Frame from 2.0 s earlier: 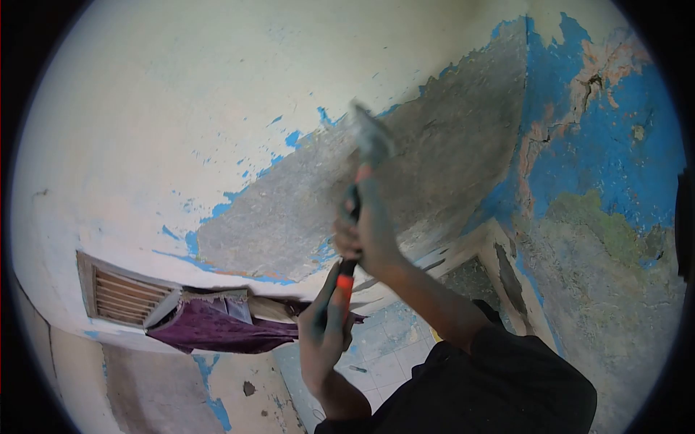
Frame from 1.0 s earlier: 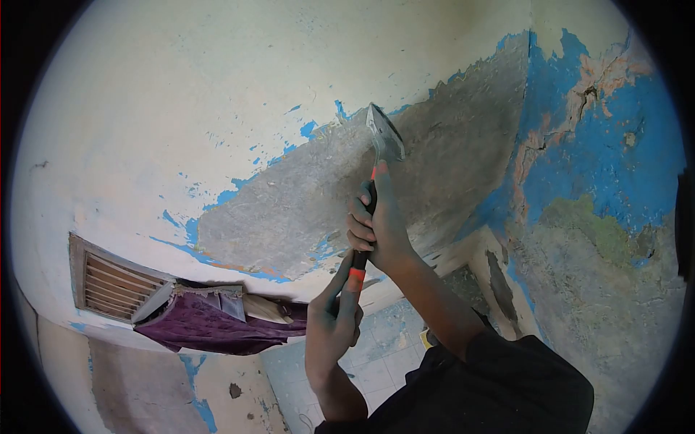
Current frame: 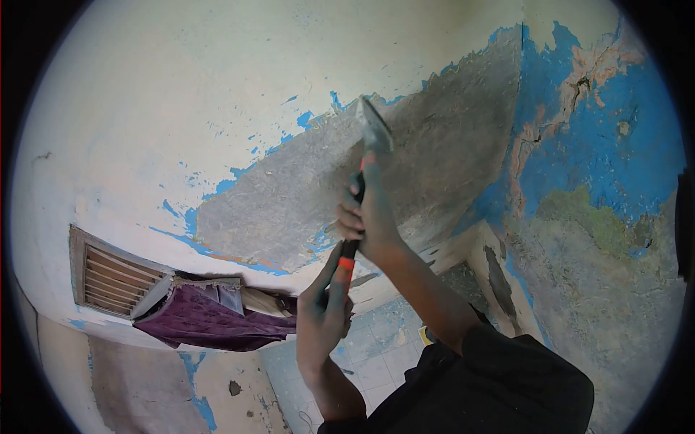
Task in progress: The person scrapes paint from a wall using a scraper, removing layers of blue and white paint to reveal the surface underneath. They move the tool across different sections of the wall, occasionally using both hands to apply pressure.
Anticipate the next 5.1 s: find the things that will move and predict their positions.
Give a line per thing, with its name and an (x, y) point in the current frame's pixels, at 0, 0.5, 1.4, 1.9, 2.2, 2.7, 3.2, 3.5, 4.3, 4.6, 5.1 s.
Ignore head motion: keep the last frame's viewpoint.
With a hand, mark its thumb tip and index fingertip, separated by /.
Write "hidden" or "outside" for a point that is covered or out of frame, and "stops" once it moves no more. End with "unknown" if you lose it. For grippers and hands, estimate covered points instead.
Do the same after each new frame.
paint scraper with orange and black handle: (362, 180) (374, 170) (406, 153) (404, 193) (415, 165) (413, 173) (413, 184) (421, 138) (399, 176) (410, 189) (417, 166)
left hand: (349, 267)/(344, 248) (354, 257)/(351, 238) (384, 237)/(383, 222) (413, 266)/(410, 246) (418, 250)/(416, 233) (419, 252)/(420, 237) (414, 261)/(417, 244) (421, 226)/(421, 212) (407, 257)/(413, 242) (416, 262)/(418, 248) (418, 246)/(422, 234)
right hand: (376, 155)/(356, 191) (389, 142)/(368, 176) (419, 127)/(400, 160) (407, 169)/(402, 201) (420, 141)/(413, 173) (413, 149)/(413, 179) (412, 162)/(411, 190) (424, 113)/(418, 145) (396, 150)/(399, 183) (405, 169)/(407, 198) (414, 143)/(416, 173)

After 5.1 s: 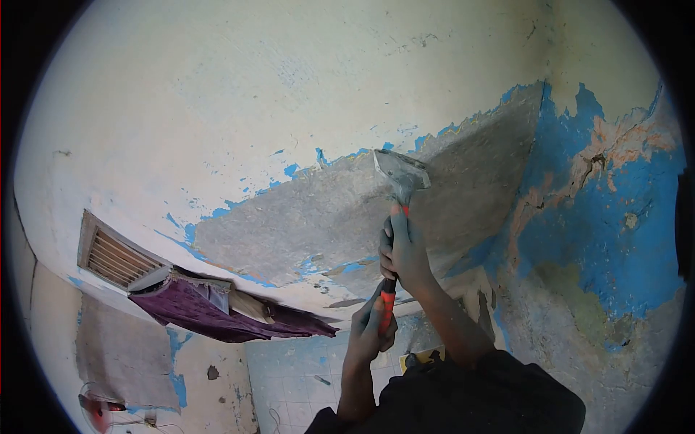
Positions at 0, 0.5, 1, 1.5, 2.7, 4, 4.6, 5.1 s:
paint scraper with orange and black handle: (396, 227) (395, 231) (399, 229) (401, 224) (442, 224) (447, 219) (434, 210) (435, 221)
left hand: (380, 302)/(391, 288) (378, 306)/(388, 291) (380, 302)/(393, 296) (381, 294)/(396, 294) (442, 217)/(455, 233) (438, 211)/(462, 234) (429, 205)/(453, 229) (430, 214)/(451, 239)
right hand: (394, 207)/(392, 235) (396, 210)/(390, 238) (400, 210)/(394, 239) (401, 202)/(393, 228) (463, 298)/(467, 286) (477, 293)/(480, 289) (468, 287)/(473, 280) (462, 299)/(469, 291)

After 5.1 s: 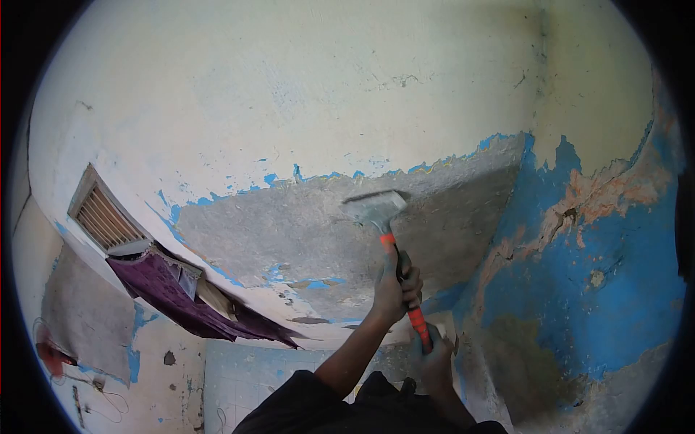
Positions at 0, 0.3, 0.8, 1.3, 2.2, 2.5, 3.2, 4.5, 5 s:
paint scraper with orange and black handle: (394, 253) (390, 246) (382, 252) (372, 242) (413, 245) (426, 249) (443, 247) (400, 219) (411, 256)
left hand: (387, 244)/(405, 272) (382, 236)/(401, 264) (367, 240)/(389, 268) (359, 230)/(383, 260) (404, 229)/(422, 259) (416, 232)/(433, 263) (441, 231)/(453, 264) (382, 201)/(413, 237) (404, 237)/(419, 271)
right hand: (410, 333)/(418, 327) (408, 327)/(417, 321) (397, 324)/(407, 318) (395, 320)/(406, 314) (420, 319)/(428, 317) (430, 321)/(438, 320) (448, 314)/(453, 321) (417, 303)/(428, 302) (415, 326)/(425, 329)

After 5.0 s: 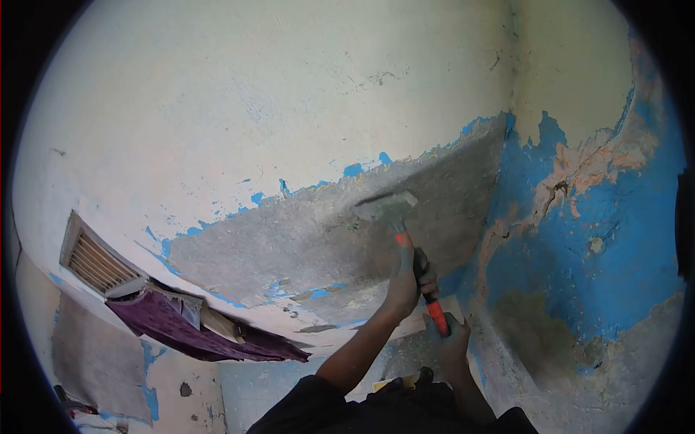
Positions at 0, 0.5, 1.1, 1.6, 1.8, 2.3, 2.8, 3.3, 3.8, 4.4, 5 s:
paint scraper with orange and black handle: (410, 252) (389, 241) (382, 261) (356, 244) (366, 258) (356, 255) (358, 236) (407, 244) (421, 230) (438, 224) (448, 230)
left hand: (400, 235)/(421, 265) (376, 226)/(399, 260) (363, 240)/(383, 272) (336, 230)/(358, 267) (347, 245)/(369, 277) (333, 235)/(357, 268) (343, 220)/(368, 255) (393, 226)/(413, 260) (410, 212)/(430, 247) (429, 205)/(449, 238) (441, 211)/(456, 245)
right hand: (425, 319)/(436, 319) (407, 313)/(418, 317) (397, 328)/(407, 334) (380, 319)/(388, 328) (388, 330)/(395, 333) (375, 324)/(388, 330) (375, 316)/(388, 324) (414, 311)/(426, 318) (428, 298)/(439, 305) (453, 295)/(462, 298) (457, 290)/(462, 291)

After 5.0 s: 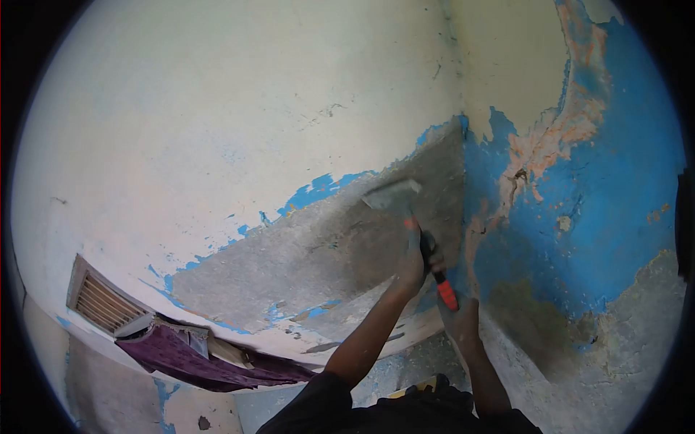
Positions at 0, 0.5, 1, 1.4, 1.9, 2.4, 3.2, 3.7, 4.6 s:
paint scraper with orange and black handle: (420, 235) (410, 220) (420, 215) (420, 220) (433, 229) (415, 223) (439, 226) (443, 212) (437, 187)
left hand: (408, 219)/(429, 248) (393, 203)/(420, 234) (401, 200)/(430, 228) (403, 207)/(434, 233) (417, 212)/(444, 240) (397, 212)/(429, 236) (427, 208)/(451, 238) (428, 197)/(454, 221) (426, 169)/(451, 200)
right hand: (439, 290)/(445, 290) (440, 280)/(446, 282) (449, 281)/(457, 282) (456, 287)/(463, 285) (465, 295)/(471, 297) (456, 290)/(463, 290) (462, 295)/(467, 293) (476, 280)/(482, 279) (458, 266)/(464, 265)

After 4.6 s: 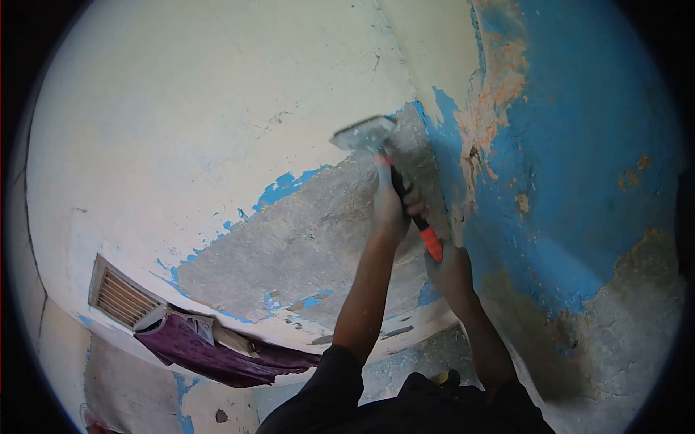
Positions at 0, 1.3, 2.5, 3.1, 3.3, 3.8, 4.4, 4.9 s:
paint scraper with orange and black handle: (394, 176) (411, 194) (341, 238) (273, 274) (275, 295) (242, 299) (232, 297) (227, 291)
left hand: (373, 158)/(404, 187) (402, 174)/(418, 201) (321, 234)/(348, 246) (257, 281)/(279, 288) (260, 302)/(278, 307) (228, 303)/(244, 313) (221, 302)/(234, 315) (215, 296)/(227, 311)
right hand: (427, 254)/(435, 253) (412, 273)/(415, 293) (372, 304)/(384, 312) (308, 326)/(317, 331) (305, 343)/(317, 350) (270, 343)/(279, 361) (256, 342)/(264, 359) (250, 337)/(256, 354)

